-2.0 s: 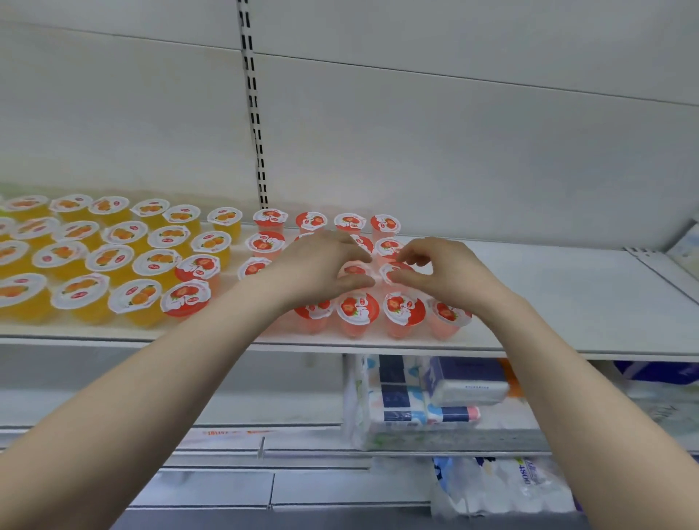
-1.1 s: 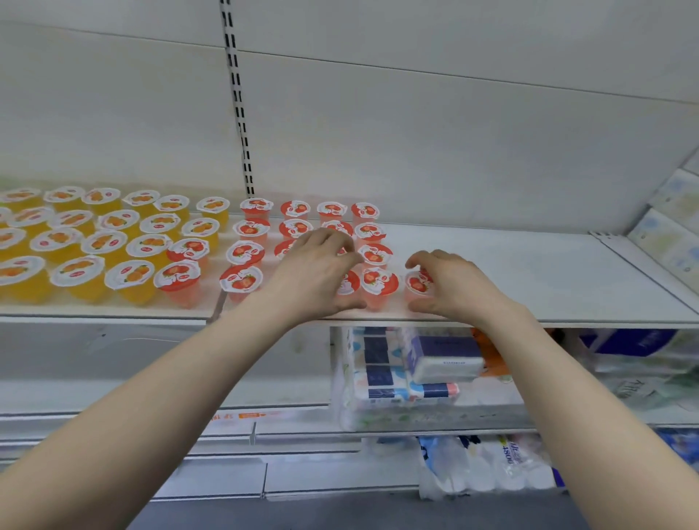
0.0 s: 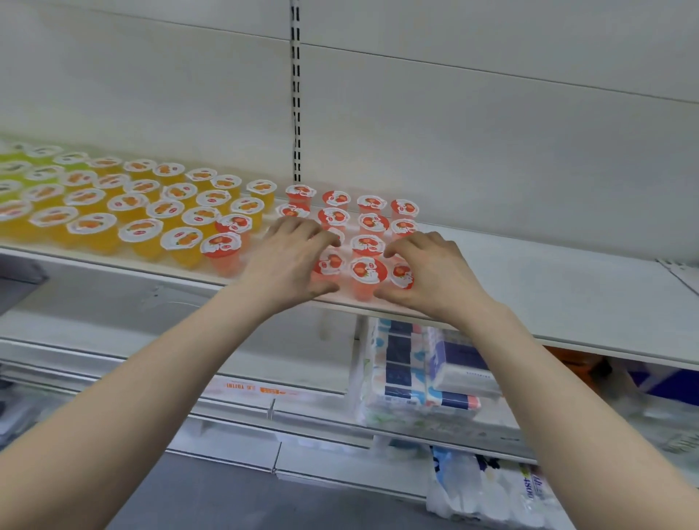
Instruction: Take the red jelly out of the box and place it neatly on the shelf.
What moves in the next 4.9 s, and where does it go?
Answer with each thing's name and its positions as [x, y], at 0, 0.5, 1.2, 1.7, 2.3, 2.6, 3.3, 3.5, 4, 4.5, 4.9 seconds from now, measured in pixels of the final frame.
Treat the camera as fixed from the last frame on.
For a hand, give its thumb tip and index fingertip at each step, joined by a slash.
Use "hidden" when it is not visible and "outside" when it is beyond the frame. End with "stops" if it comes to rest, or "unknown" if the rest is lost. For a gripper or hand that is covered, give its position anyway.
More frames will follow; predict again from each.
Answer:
left hand: [336, 288]/[332, 245] [322, 282]/[315, 259] [281, 273]/[276, 244] [271, 274]/[276, 252] [261, 278]/[270, 260] [201, 238]/[209, 205] [183, 255]/[184, 230] [179, 257]/[182, 232] [173, 249]/[178, 224] [102, 227]/[107, 205] [94, 243]/[98, 217]
right hand: [374, 287]/[386, 253] [352, 287]/[359, 259] [306, 280]/[314, 253] [293, 240]/[306, 228] [268, 238]/[276, 229] [276, 219]/[278, 212] [208, 261]/[226, 241] [205, 264]/[226, 245] [196, 231]/[229, 227] [165, 210]/[197, 218] [123, 242]/[146, 222]

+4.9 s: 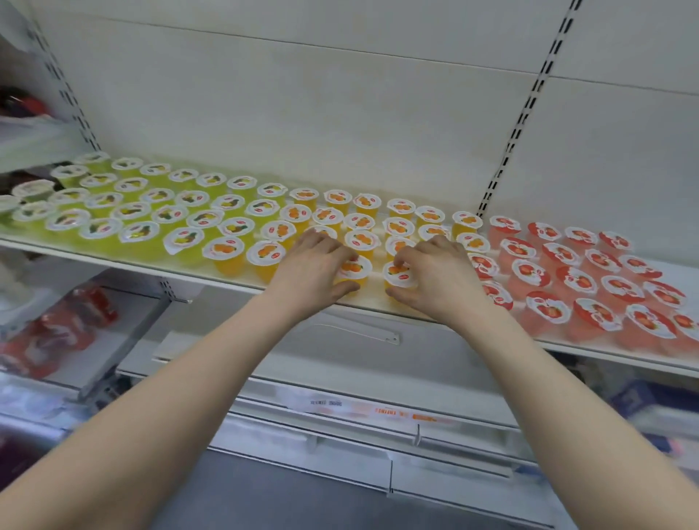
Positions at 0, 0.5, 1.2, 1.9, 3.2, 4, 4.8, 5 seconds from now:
left hand: [354, 287]/[348, 259] [352, 291]/[347, 254] [229, 272]/[226, 251] [217, 270]/[217, 243] [100, 246]/[101, 225] [115, 195]/[126, 184] [164, 191]/[168, 186] [163, 190]/[171, 180]
right hand: [388, 287]/[399, 265] [382, 280]/[395, 262] [260, 270]/[270, 248] [246, 260]/[263, 241] [127, 245]/[146, 232] [164, 196]/[180, 188] [172, 191]/[191, 186] [171, 191]/[193, 187]

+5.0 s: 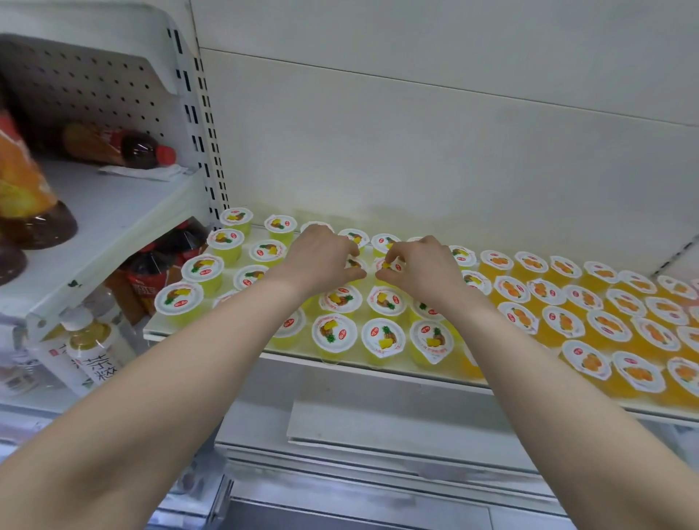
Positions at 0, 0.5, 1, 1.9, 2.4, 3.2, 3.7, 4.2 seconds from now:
left hand: [367, 267]/[357, 249] [363, 305]/[354, 276] [366, 293]/[355, 271] [389, 370]/[389, 325] [384, 363]/[380, 326] [343, 362]/[336, 327] [340, 365]/[340, 319] [263, 250]/[269, 234]
right hand: [376, 268]/[389, 259] [369, 302]/[384, 284] [413, 295]/[423, 280] [410, 348]/[429, 330] [410, 356]/[426, 319] [379, 361]/[390, 319] [361, 302]/[373, 284] [307, 262]/[307, 244]

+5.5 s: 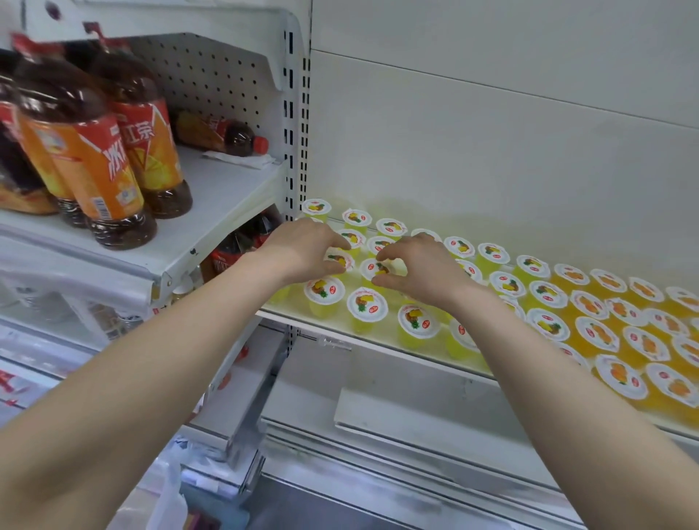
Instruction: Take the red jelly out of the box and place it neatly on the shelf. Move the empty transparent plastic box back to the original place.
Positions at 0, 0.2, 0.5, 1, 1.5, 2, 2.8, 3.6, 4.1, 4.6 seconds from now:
transparent plastic box with orange latches: [147, 505] [147, 505] [147, 505] [147, 505] [147, 505] [147, 505] outside hidden hidden hidden
left hand: [347, 265]/[349, 247] [346, 280]/[337, 266] [333, 308]/[330, 276] [326, 311]/[326, 272] [246, 327]/[244, 292] [16, 523]/[5, 486] outside unknown
right hand: [372, 276]/[377, 261] [365, 291]/[371, 282] [354, 319]/[364, 287] [356, 303]/[369, 274] [306, 311]/[315, 275] [147, 446]/[140, 409] outside unknown

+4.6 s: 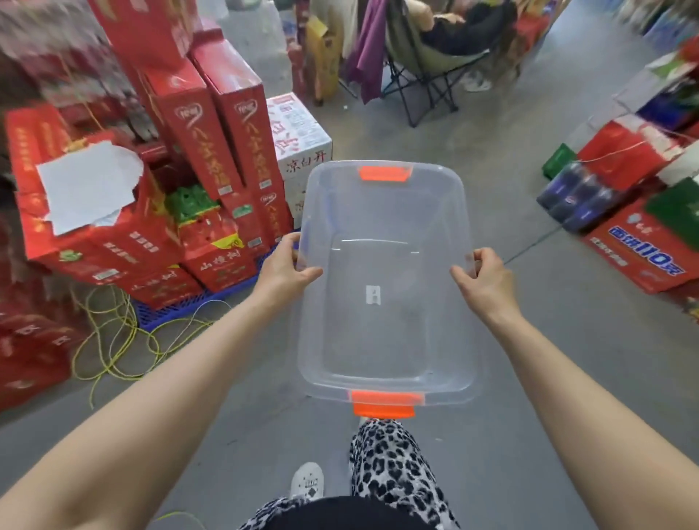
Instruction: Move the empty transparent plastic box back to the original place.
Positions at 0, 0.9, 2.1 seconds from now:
transparent plastic box with orange latches: [388, 284] [330, 82] [294, 75]
left hand: [321, 267]/[307, 235] [296, 86]/[283, 76] [284, 79]/[277, 80]
right hand: [455, 267]/[467, 261] [361, 64]/[365, 61] [314, 65]/[301, 55]

